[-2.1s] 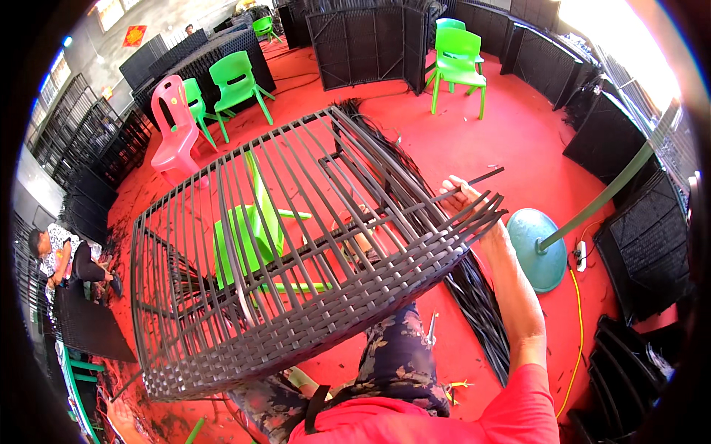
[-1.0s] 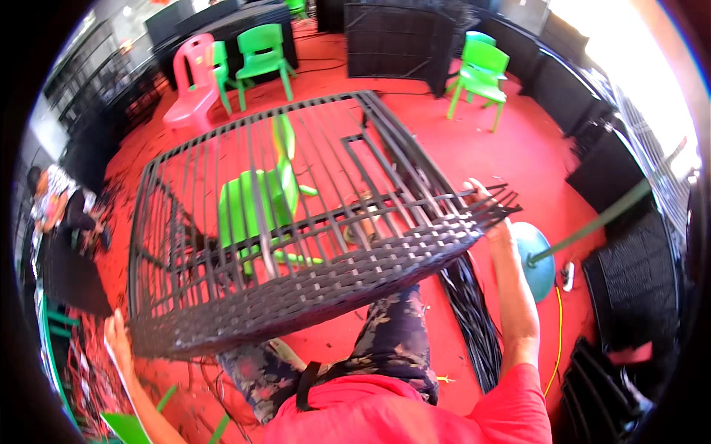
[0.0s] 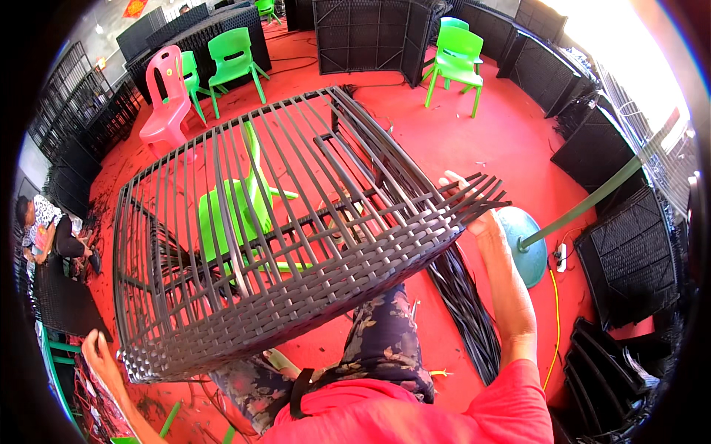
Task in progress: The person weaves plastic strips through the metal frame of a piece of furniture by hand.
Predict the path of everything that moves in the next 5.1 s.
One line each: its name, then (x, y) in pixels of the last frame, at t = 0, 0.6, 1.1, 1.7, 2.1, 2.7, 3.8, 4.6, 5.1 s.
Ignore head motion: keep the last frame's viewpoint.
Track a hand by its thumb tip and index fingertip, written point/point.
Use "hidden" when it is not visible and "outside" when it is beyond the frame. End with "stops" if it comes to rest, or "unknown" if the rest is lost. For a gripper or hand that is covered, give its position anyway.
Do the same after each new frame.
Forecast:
metal furniture frame with partial black weave: (278, 230) (278, 230) (280, 230) (271, 230) (268, 229) (251, 236) (253, 234) (259, 237) (278, 247)
black plastic weaving strip: (294, 255) (298, 261) (299, 270) (287, 272) (270, 280) (226, 306) hidden hidden hidden
left hand: (95, 333)/(94, 332) (328, 294)/(305, 256) (388, 282)/(373, 240) (395, 278)/(379, 225) (373, 284)/(346, 241) (310, 304)/(275, 277) (206, 326)/(182, 303) (125, 327)/(127, 321) (115, 341)/(116, 335)
right hand: (463, 177)/(448, 171) (480, 182)/(457, 173) (483, 187)/(459, 174) (440, 211)/(436, 185) (419, 216)/(424, 204) (379, 247)/(373, 227) (393, 237)/(383, 219) (387, 247)/(380, 225) (432, 314)/(433, 312)

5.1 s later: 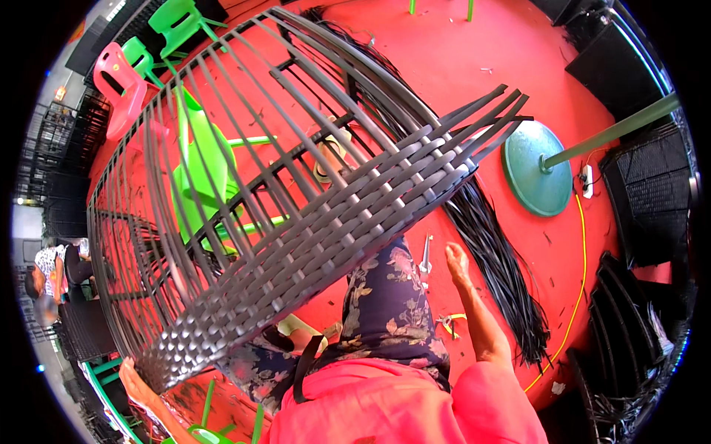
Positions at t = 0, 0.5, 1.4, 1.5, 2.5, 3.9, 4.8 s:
metal furniture frame with partial black weave: (261, 200) (263, 210) (248, 181) stops
black plastic weaving strip: hidden hidden hidden hidden (499, 271) (449, 294) (454, 61)
left hand: (126, 365)/(126, 357) (122, 381)/(122, 374) (138, 368)/(131, 365) (150, 367)/(142, 363) (427, 352)/(432, 326) (389, 323)/(409, 318) (365, 121)/(362, 115)
right hand: (445, 248)/(447, 245) (448, 220)/(449, 217) (461, 239)/(455, 238) (464, 241)/(457, 239) (521, 285)/(517, 275) (483, 286)/(477, 279) (482, 48)/(477, 42)

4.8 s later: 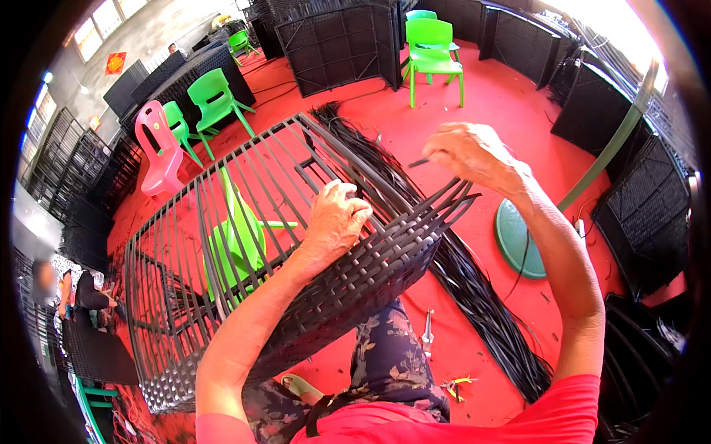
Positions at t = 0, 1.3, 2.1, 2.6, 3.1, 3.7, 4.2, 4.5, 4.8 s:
black plastic weaving strip: (422, 162) (392, 197) (373, 213) (358, 227) (359, 226) (333, 229) (312, 235) (304, 247) (300, 258)
left hand: (366, 210)/(365, 206) (374, 213)/(365, 216) (351, 240)/(341, 246) (349, 225)/(347, 232) (350, 230)/(346, 226) (321, 242)/(319, 236) (310, 242)/(305, 237) (293, 256)/(289, 247) (294, 259)/(295, 256)
right hand: (439, 149)/(437, 145) (395, 178)/(391, 175) (386, 183)/(381, 182) (366, 220)/(374, 223) (368, 220)/(374, 219) (345, 226)/(355, 227) (319, 235)/(316, 224) (312, 242)/(324, 247) (300, 253)/(304, 248)

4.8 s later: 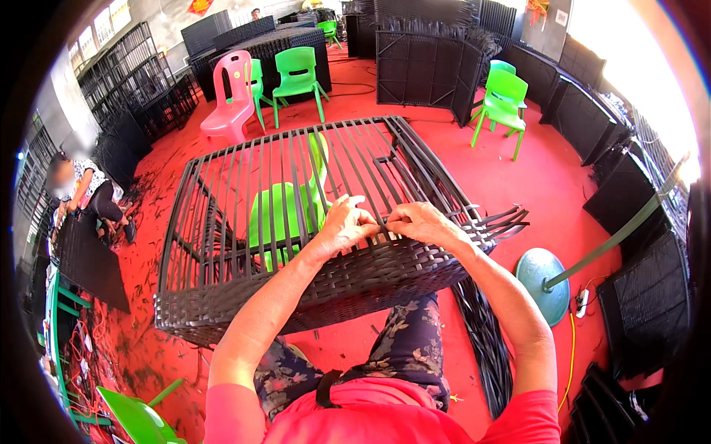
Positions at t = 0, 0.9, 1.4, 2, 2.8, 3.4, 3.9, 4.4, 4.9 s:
black plastic weaving strip: (382, 226) (347, 228) (333, 237) (302, 235) (273, 248) (276, 253) (246, 257) (254, 246) (219, 264)
left hand: (376, 226)/(374, 225) (337, 223)/(332, 223) (325, 243)/(328, 239) (291, 232)/(294, 234) (261, 243)/(263, 243) (265, 261)/(271, 249) (231, 260)/(234, 255) (244, 258)/(250, 244) (204, 257)/(211, 258)
right hand: (391, 221)/(390, 219) (357, 220)/(355, 211) (341, 233)/(353, 238) (312, 236)/(313, 236) (280, 243)/(286, 245) (282, 249)/(291, 245) (255, 252)/(266, 261) (257, 245)/(270, 250) (229, 263)/(236, 264)

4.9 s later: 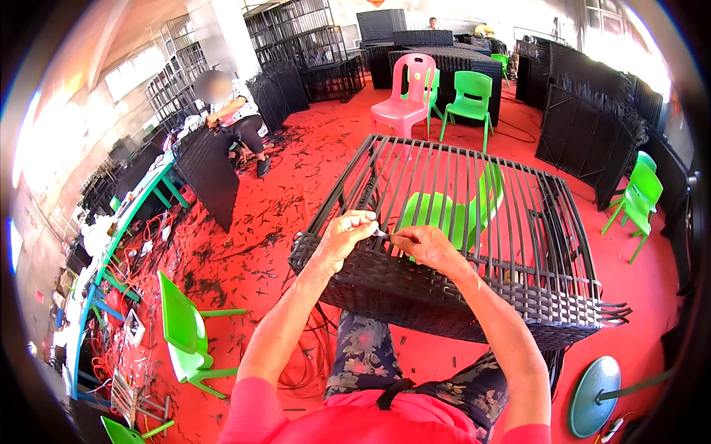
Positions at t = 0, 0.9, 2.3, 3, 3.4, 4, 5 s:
black plastic weaving strip: (382, 234) (354, 227) (343, 221) (340, 224) (316, 218) (326, 216) (326, 227)
left hand: (372, 221)/(376, 225) (341, 214)/(342, 216) (329, 222)/(338, 219) (331, 222)/(332, 222) (297, 203)/(301, 206) (305, 205)/(311, 207) (312, 226)/(317, 230)
right hand: (395, 238)/(396, 242) (370, 225)/(372, 230) (350, 218)/(361, 225) (348, 219)/(357, 226) (326, 215)/(326, 220) (336, 212)/(342, 222) (330, 218)/(338, 227)

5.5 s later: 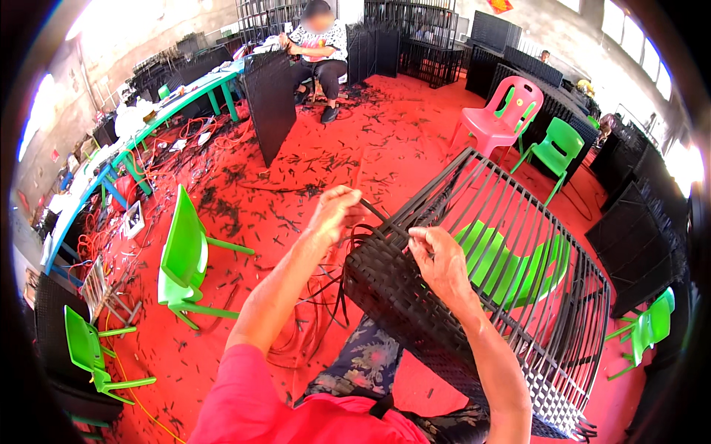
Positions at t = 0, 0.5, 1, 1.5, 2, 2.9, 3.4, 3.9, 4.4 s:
black plastic weaving strip: (382, 218) (366, 228) (370, 228) (373, 219) (379, 229) (369, 206) (407, 239) (414, 245) (417, 246)
left hand: (357, 188)/(358, 193) (311, 151)/(314, 178) (359, 197)/(357, 174) (347, 203)/(358, 200) (356, 195)/(349, 189) (281, 87)/(289, 94) (372, 206)/(375, 207) (259, 133)/(269, 141) (319, 168)/(327, 171)
right hand: (411, 244)/(415, 232) (458, 313)/(475, 286) (457, 310)/(472, 284) (460, 313)/(474, 289) (456, 308)/(471, 286) (461, 312)/(483, 286) (457, 310)/(480, 288) (451, 304)/(476, 281) (454, 305)/(479, 283)

